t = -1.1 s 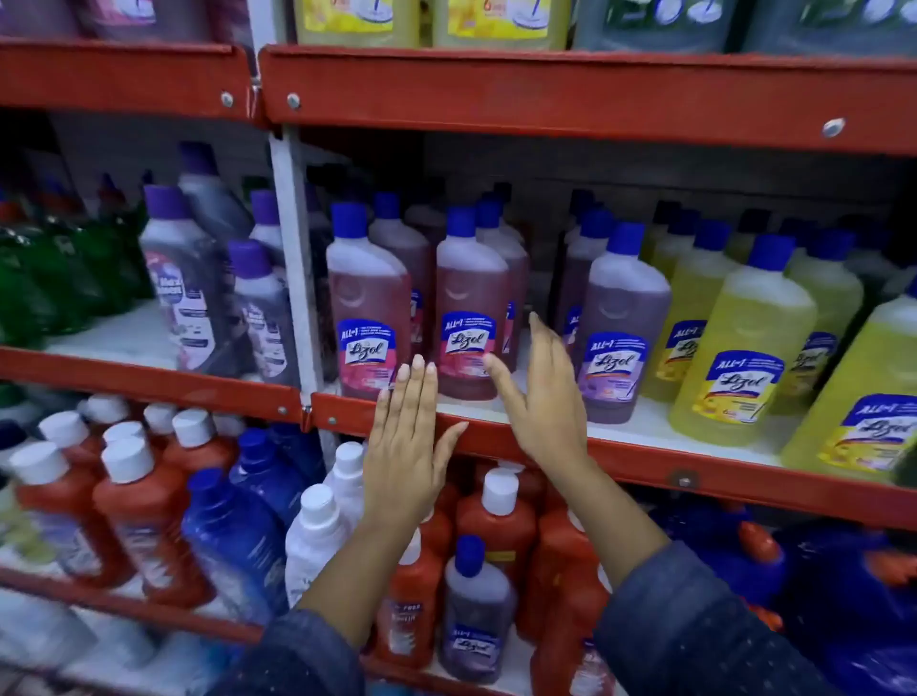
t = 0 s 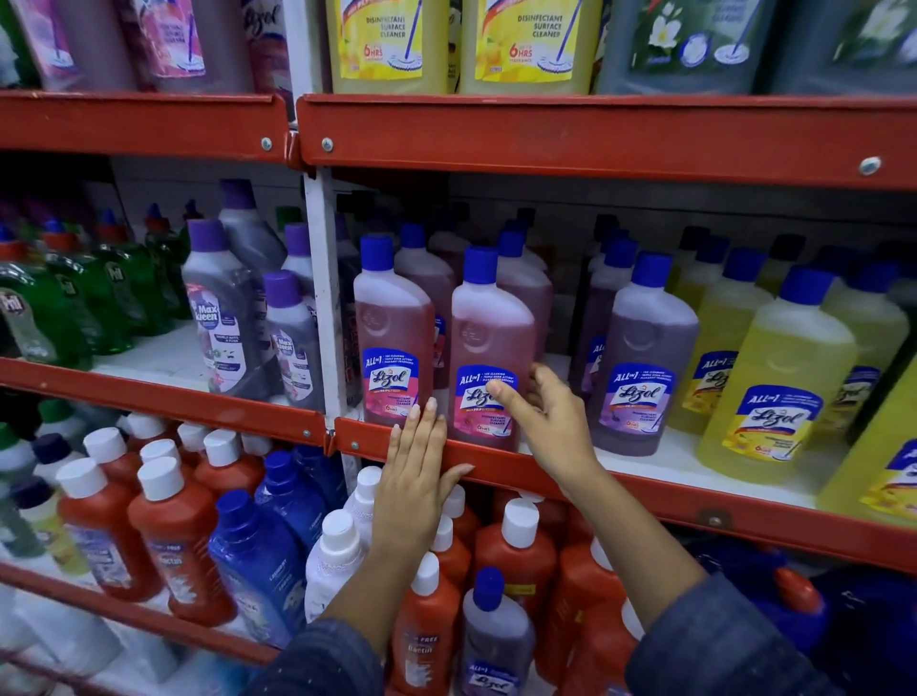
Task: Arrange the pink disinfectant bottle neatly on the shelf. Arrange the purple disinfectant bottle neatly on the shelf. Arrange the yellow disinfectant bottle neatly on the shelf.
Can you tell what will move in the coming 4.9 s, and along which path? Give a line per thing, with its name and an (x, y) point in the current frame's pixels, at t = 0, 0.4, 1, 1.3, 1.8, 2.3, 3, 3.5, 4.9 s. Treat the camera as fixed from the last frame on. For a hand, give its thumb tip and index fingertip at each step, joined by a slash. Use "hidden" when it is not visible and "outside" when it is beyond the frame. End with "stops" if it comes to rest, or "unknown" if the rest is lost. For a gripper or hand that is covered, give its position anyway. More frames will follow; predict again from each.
yellow Lizol disinfectant bottle: (779, 380) (779, 380) (779, 380) (779, 380) (784, 379) (778, 380) (799, 397) stops
left hand: (469, 452)/(440, 414) (469, 453)/(441, 414) (469, 454)/(440, 417) (468, 455)/(438, 417) (469, 455)/(438, 424) (469, 456)/(437, 427) (475, 458)/(441, 415) (448, 391)/(447, 376) (608, 415)/(588, 391)
right hand: (490, 383)/(504, 364) (571, 464)/(584, 426) (641, 391)/(647, 378) (644, 415)/(645, 396) (742, 411)/(826, 409) (717, 397)/(841, 390) (711, 449)/(818, 431) (480, 404)/(527, 368) (652, 417)/(682, 396)

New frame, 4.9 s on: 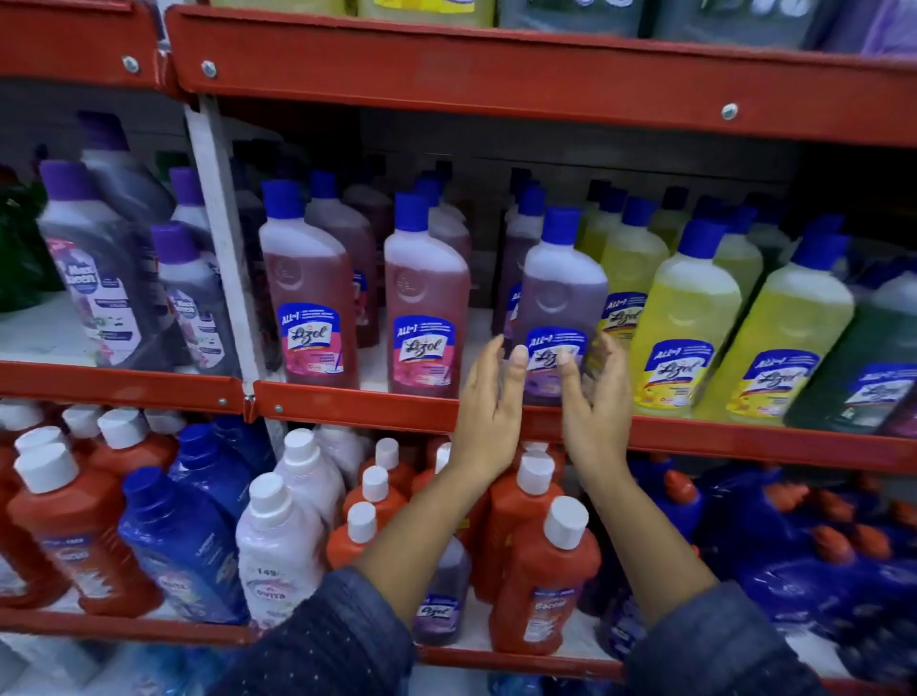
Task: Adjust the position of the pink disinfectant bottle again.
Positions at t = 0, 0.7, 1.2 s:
left hand: (524, 351)/(507, 333) (535, 355)/(509, 338) (660, 358)/(665, 352)
right hand: (563, 351)/(589, 332) (590, 363)/(599, 339) (698, 366)/(715, 345)

